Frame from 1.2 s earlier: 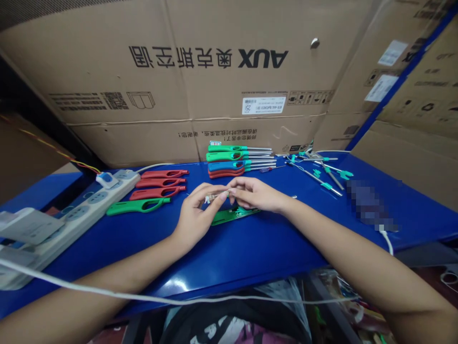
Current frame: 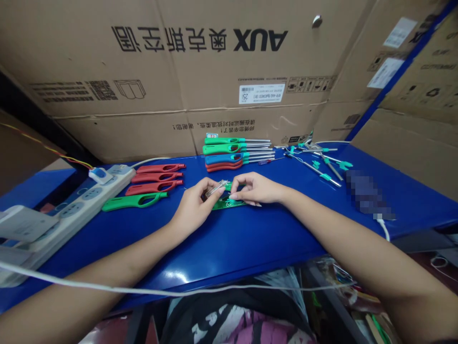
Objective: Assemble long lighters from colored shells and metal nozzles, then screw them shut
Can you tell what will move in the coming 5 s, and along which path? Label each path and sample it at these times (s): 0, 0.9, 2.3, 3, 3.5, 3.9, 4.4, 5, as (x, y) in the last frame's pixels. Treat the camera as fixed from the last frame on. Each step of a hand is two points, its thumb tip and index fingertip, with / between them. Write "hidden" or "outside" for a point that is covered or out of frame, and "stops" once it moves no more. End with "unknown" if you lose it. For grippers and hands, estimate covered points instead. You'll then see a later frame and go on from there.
left hand: (224, 189)/(219, 192) (228, 192)/(229, 189) (230, 192)/(226, 192) (232, 194)/(227, 194) (232, 194)/(228, 195) (234, 194)/(228, 198) (232, 193)/(227, 195) (229, 195)/(225, 194)
right hand: (228, 200)/(234, 196) (230, 200)/(233, 196) (236, 189)/(237, 194) (234, 190)/(236, 194) (233, 190)/(236, 195) (232, 192)/(235, 196) (230, 189)/(237, 193) (228, 190)/(236, 191)

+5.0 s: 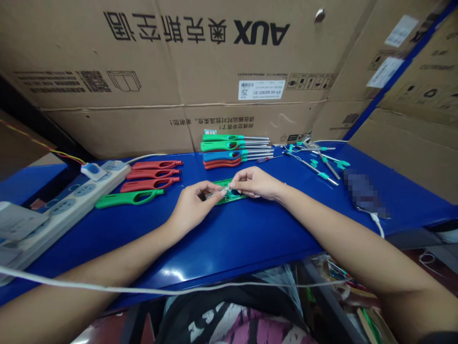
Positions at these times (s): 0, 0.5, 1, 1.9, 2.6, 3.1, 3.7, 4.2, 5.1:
right hand: (226, 188)/(234, 189) (226, 188)/(233, 189) (227, 185)/(232, 187) (226, 183)/(235, 187) (236, 173)/(238, 181) (235, 175)/(237, 183) (232, 183)/(236, 186) (228, 197)/(236, 188) (234, 187)/(238, 186)

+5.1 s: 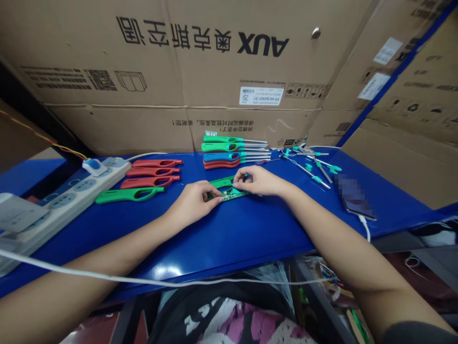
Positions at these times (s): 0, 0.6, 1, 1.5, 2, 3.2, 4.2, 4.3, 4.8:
green lighter cover shell: (223, 182) (223, 182) (223, 182) (223, 182) (223, 182) (230, 174) (227, 193) stops
left hand: (222, 198)/(222, 198) (224, 199)/(227, 192) (229, 209)/(237, 197) (227, 207)/(238, 198) (226, 207)/(238, 198) (218, 189)/(225, 177) (215, 203)/(216, 196) stops
right hand: (233, 187)/(236, 186) (242, 193)/(242, 192) (245, 191)/(243, 192) (244, 192)/(243, 194) (243, 192)/(242, 194) (239, 170)/(242, 170) (237, 202)/(230, 188) stops

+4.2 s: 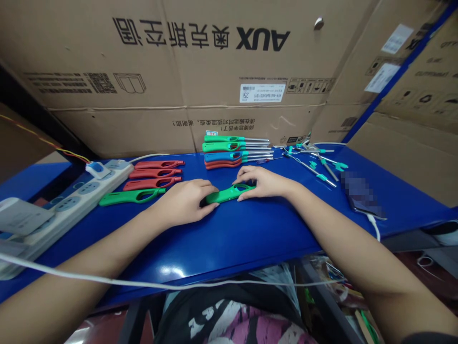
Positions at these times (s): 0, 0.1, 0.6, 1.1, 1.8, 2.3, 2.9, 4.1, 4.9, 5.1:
green lighter body with metal nozzle: (230, 198) (231, 198) (230, 197) (227, 187) (219, 185) (224, 184) (225, 188) (225, 184) (218, 189) (219, 191)
green lighter cover shell: (229, 194) (229, 194) (228, 194) (225, 185) (217, 183) (223, 182) (224, 186) (224, 182) (217, 187) (217, 189)
left hand: (217, 204)/(218, 196) (219, 202)/(218, 196) (218, 203)/(219, 197) (217, 193)/(216, 190) (218, 176)/(219, 195) (218, 191)/(219, 189) (219, 194)/(217, 192) (218, 190)/(220, 184) (214, 193)/(213, 196) (214, 195)/(214, 196)
right hand: (239, 202)/(232, 189) (239, 200)/(232, 188) (238, 199)/(233, 190) (238, 187)/(235, 186) (236, 182)/(227, 178) (235, 184)/(231, 181) (234, 188)/(230, 185) (239, 183)/(239, 181) (235, 188)/(239, 190) (235, 190)/(238, 193)

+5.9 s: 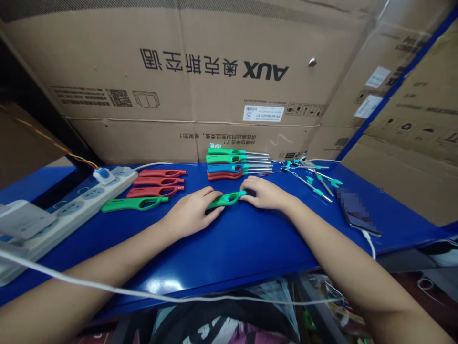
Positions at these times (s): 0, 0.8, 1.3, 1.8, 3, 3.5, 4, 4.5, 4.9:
green lighter body with metal nozzle: (226, 201) (241, 211) (243, 212) (232, 215) (245, 209) stops
green lighter cover shell: (225, 199) (241, 209) (242, 210) (231, 214) (244, 207) stops
small purple-handled screwdriver: (261, 175) (262, 176) (235, 172) (207, 193) (260, 160) (262, 160) (261, 161) (242, 169) (243, 170)
left hand: (222, 208)/(223, 197) (228, 219)/(233, 210) (232, 221)/(234, 213) (231, 222)/(239, 210) (232, 219)/(233, 205) (232, 219)/(233, 205) (233, 219)/(234, 205) (229, 204)/(229, 201) (228, 204)/(228, 200)
right hand: (241, 197)/(243, 195) (267, 179)/(263, 177) (233, 172)/(232, 170) (211, 193)/(207, 191) (254, 159)/(252, 155) (255, 159)/(252, 156) (253, 160)/(251, 156) (240, 162)/(238, 160) (242, 160)/(240, 158)

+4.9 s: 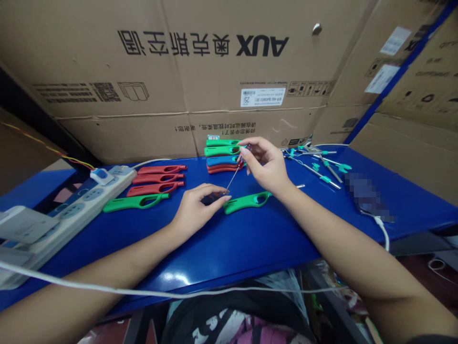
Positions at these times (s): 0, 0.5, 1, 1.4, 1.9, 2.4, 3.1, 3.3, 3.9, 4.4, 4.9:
small purple-handled screwdriver: (241, 161) (240, 162) (236, 164) (234, 162) (227, 169) (222, 174) (232, 171) (229, 174) (227, 175) (231, 178) (230, 179)
left hand: (229, 197)/(229, 193) (229, 197)/(229, 197) (230, 198)/(229, 199) (229, 198)/(229, 198) (230, 200)/(230, 202) (230, 201)/(230, 204) (232, 214)/(233, 194) (232, 212)/(233, 198) (231, 212)/(231, 206) stops
right hand: (240, 149)/(239, 148) (237, 153)/(236, 150) (233, 156)/(232, 150) (230, 154)/(227, 148) (228, 168)/(215, 153) (222, 178)/(206, 159) (228, 173)/(223, 154) (224, 178)/(218, 159) (223, 180)/(215, 162) (221, 183)/(219, 170) (222, 183)/(215, 170)

